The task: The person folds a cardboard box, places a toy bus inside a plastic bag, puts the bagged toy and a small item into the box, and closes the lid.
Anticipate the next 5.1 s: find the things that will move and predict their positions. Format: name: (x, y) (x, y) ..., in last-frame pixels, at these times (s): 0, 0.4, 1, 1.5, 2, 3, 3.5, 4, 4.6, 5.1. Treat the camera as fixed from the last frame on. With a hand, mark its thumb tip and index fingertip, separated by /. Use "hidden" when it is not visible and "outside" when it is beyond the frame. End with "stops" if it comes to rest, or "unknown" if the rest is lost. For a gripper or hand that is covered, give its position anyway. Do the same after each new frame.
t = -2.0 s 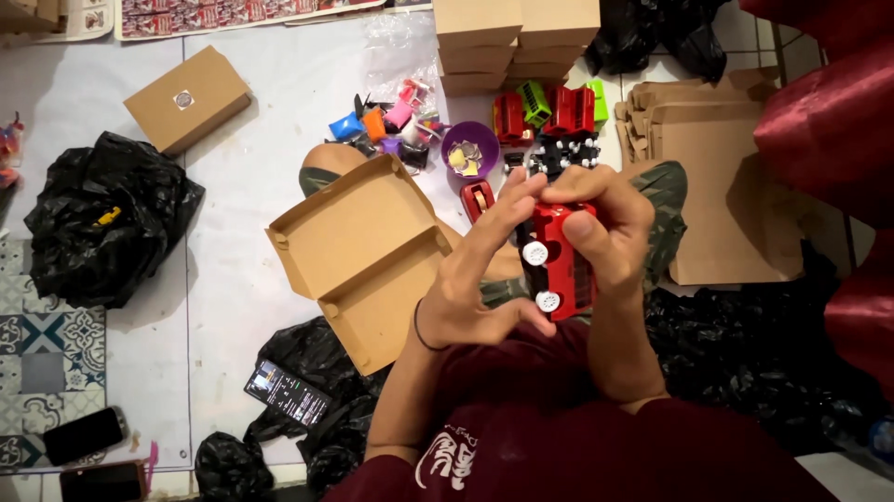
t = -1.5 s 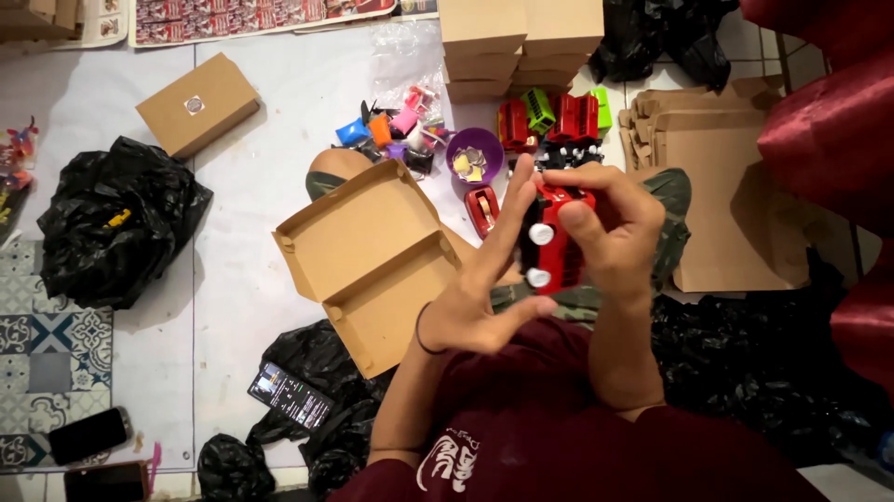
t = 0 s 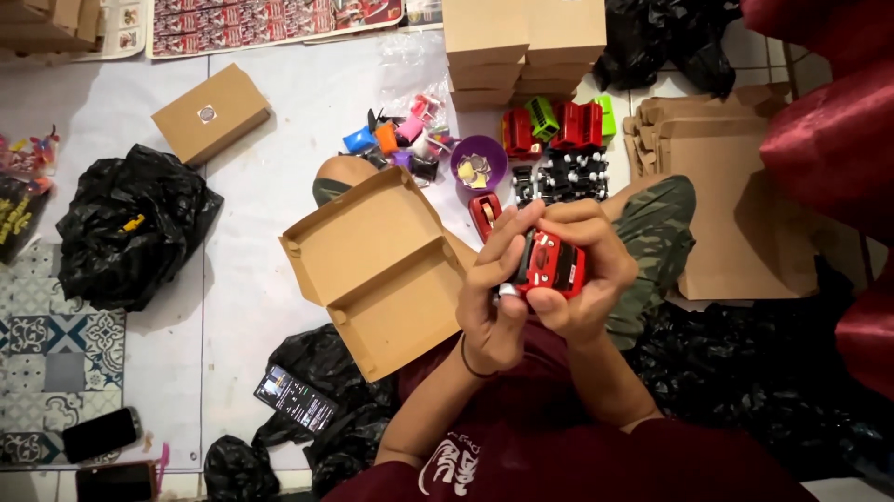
red toy bus: (548, 266) (553, 290) (547, 265) (553, 289) (566, 319) (490, 218) (526, 237) (502, 213) (448, 155) (456, 160)
left hand: (521, 308)/(527, 234) (522, 330)/(535, 261) (569, 334)/(523, 219) (589, 382)/(540, 242) (587, 367)/(551, 273) (478, 209)/(465, 157) (540, 222)/(546, 178) (500, 192)/(495, 155) (430, 129)/(428, 76) (448, 137)/(440, 86)
right hand: (523, 300)/(542, 228) (519, 336)/(544, 246) (544, 320)/(548, 215) (537, 353)/(519, 239) (572, 375)/(542, 267) (572, 304)/(505, 156) (654, 172)/(595, 36) (578, 208)/(516, 101) (539, 281)/(487, 260) (555, 256)/(505, 241)

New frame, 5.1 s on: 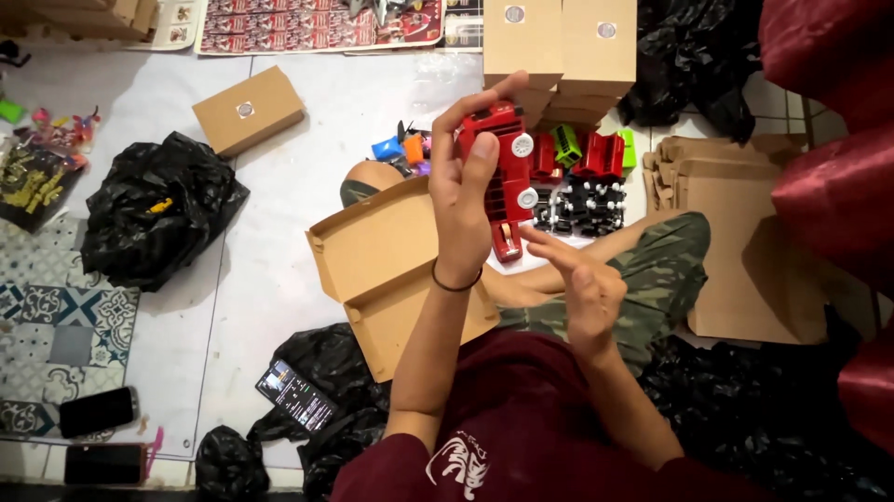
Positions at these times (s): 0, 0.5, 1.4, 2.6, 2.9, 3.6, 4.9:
red toy bus: (500, 163) (574, 195) (666, 252) (655, 255) (567, 215) (481, 253) (533, 242)
black plastic bag: hidden hidden hidden (777, 376) (738, 212) (581, 167) (493, 115)
left hand: (495, 142)/(494, 95) (587, 168)/(613, 142) (704, 203)/(699, 258) (676, 218)/(699, 247) (570, 183)/(604, 166) (463, 223)/(511, 197) (460, 204)/(447, 136)
right hand: (579, 265)/(531, 248) (620, 261)/(577, 245) (718, 340)/(718, 322) (790, 394)/(804, 408) (747, 240)/(749, 208) (647, 164)/(661, 129) (525, 273)/(534, 206)

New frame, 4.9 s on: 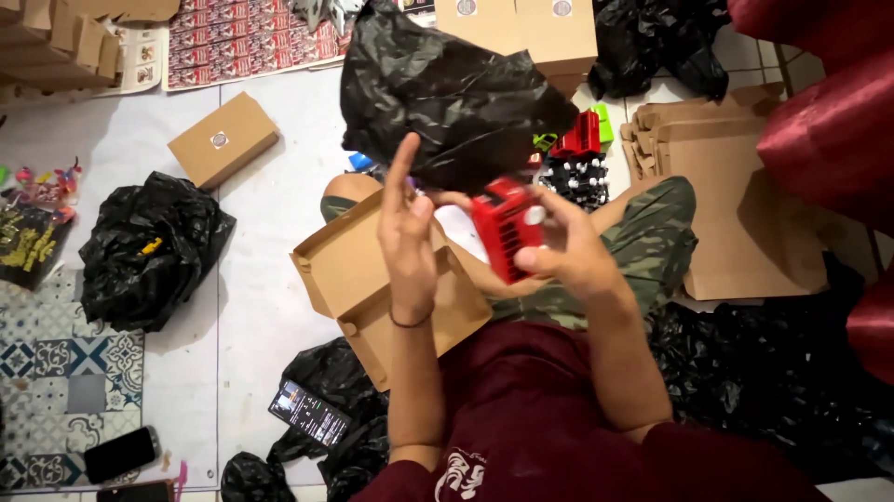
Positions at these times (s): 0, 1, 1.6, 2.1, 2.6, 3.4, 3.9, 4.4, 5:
red toy bus: (508, 230) (522, 235) (530, 221) (531, 223) (537, 232) hidden hidden hidden hidden
black plastic bag: (444, 109) (431, 141) (447, 127) (454, 148) (472, 148) (545, 199) (552, 204) (552, 216) (570, 229)
left hand: (424, 204)/(404, 137) (407, 174)/(364, 124) (437, 183)/(322, 129) (447, 192)/(351, 135) (472, 202)/(375, 126) (491, 268)/(450, 167) (483, 240)/(447, 174) (484, 249)/(462, 188) (535, 247)/(511, 162)
right hand: (503, 263)/(506, 194) (533, 256)/(499, 170) (528, 240)/(553, 151) (513, 226)/(544, 143) (543, 228)/(532, 192) (539, 230)/(533, 211) (598, 256)/(593, 242) (631, 271)/(627, 259) (638, 274)/(635, 265)

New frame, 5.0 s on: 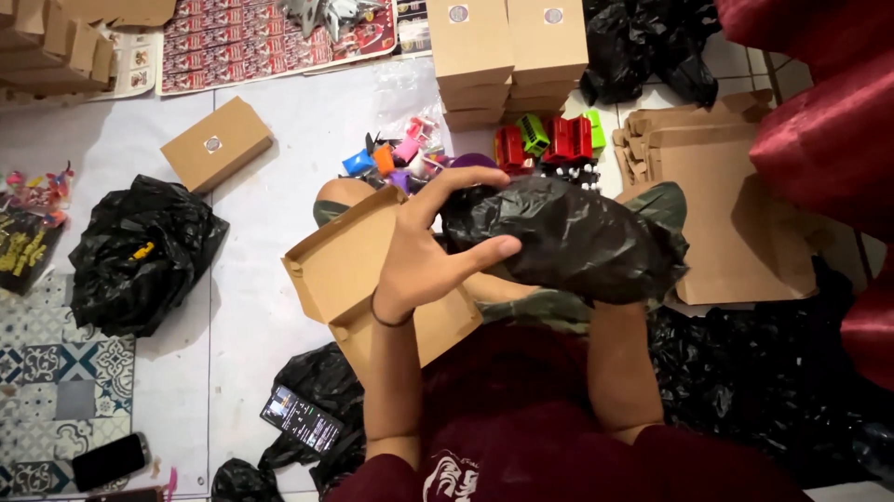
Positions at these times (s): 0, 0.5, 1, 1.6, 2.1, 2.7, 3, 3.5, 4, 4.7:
red toy bus: hidden hidden hidden (582, 257) (588, 211) (615, 194) (613, 237) (566, 258) (652, 227) (716, 204)
black plastic bag: (562, 237) (555, 247) (533, 222) (477, 196) (471, 188) (479, 158) (432, 170) (416, 181) (520, 192) (586, 201)
left hand: (525, 256)/(501, 172) (530, 232)/(513, 185) (485, 233)/(470, 151) (425, 210)/(391, 155) (374, 181)/(381, 157) (351, 179)/(356, 154) (317, 187)/(307, 143) (295, 193)/(299, 179) (357, 242)/(365, 200) (458, 256)/(451, 219)
right hand: (630, 281)/(627, 271) (633, 282)/(630, 274) (584, 226)/(581, 221) (614, 208)/(592, 227) (561, 159)/(566, 155) (618, 150)/(621, 118) (595, 216)/(596, 185) (545, 228)/(552, 157) (659, 183)/(656, 153) (734, 124)/(721, 110)

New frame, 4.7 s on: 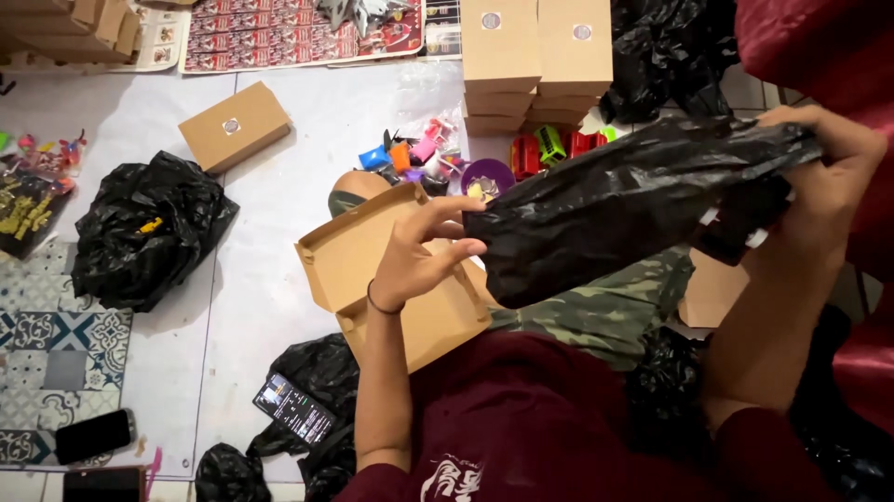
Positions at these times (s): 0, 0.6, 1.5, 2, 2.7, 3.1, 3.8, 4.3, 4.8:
red toy bus: (740, 220) (782, 204) (630, 253) (561, 278) (564, 248) (570, 234) (541, 226) (551, 204) (564, 195)
black plastic bag: (615, 206) (564, 227) (438, 170) (478, 122) (545, 127) (550, 109) (506, 101) (509, 100) (516, 82)
left hand: (483, 250)/(480, 212) (438, 226)/(407, 217) (409, 151)/(371, 104) (451, 99)/(458, 34) (543, 84)/outside (551, 62)/outside (527, 51)/outside (498, 26)/outside (489, 10)/outside
right hand: (765, 145)/(753, 131) (765, 161)/(744, 133) (655, 208)/(624, 227) (570, 251)/(535, 257) (557, 266)/(537, 221) (562, 247)/(537, 178) (546, 221)/(514, 176) (563, 208)/(532, 144) (562, 195)/(554, 137)

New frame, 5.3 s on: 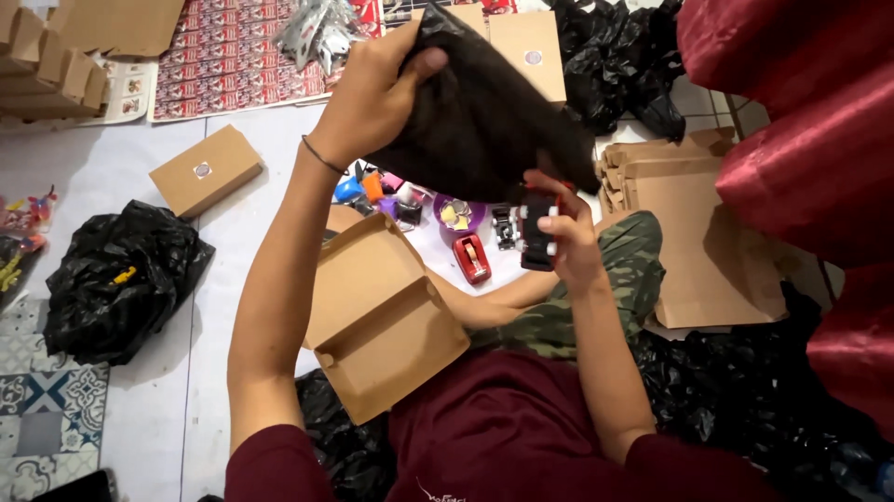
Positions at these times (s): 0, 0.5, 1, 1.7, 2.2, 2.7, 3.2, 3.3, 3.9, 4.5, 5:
red toy bus: (538, 230) (579, 245) (545, 216) (511, 227) (553, 206) (582, 235) (563, 221) hidden hidden hidden hidden
black plastic bag: (478, 114) (471, 159) (420, 151) (442, 141) (481, 138) (531, 149) (537, 141) (547, 141) (567, 183) (572, 226) (569, 229)
left hand: (440, 58)/(438, 39) (410, 77)/(403, 115) (324, 92)/(342, 93) (467, 156)/(440, 139) (465, 163)/(460, 141) (512, 195)/(526, 155) (551, 192)/(572, 167) (563, 201)/(583, 175) (584, 269)/(536, 203) (485, 202)/(490, 171) (494, 216)/(490, 176)
right hand: (547, 227)/(531, 176) (592, 244)/(570, 186) (550, 200)/(508, 150) (489, 249)/(458, 188) (538, 193)/(531, 160) (572, 210)/(563, 189) (562, 202)/(555, 197) (567, 205)/(548, 193) (568, 229)/(550, 218) (589, 273)/(571, 260) (590, 286)/(572, 274)

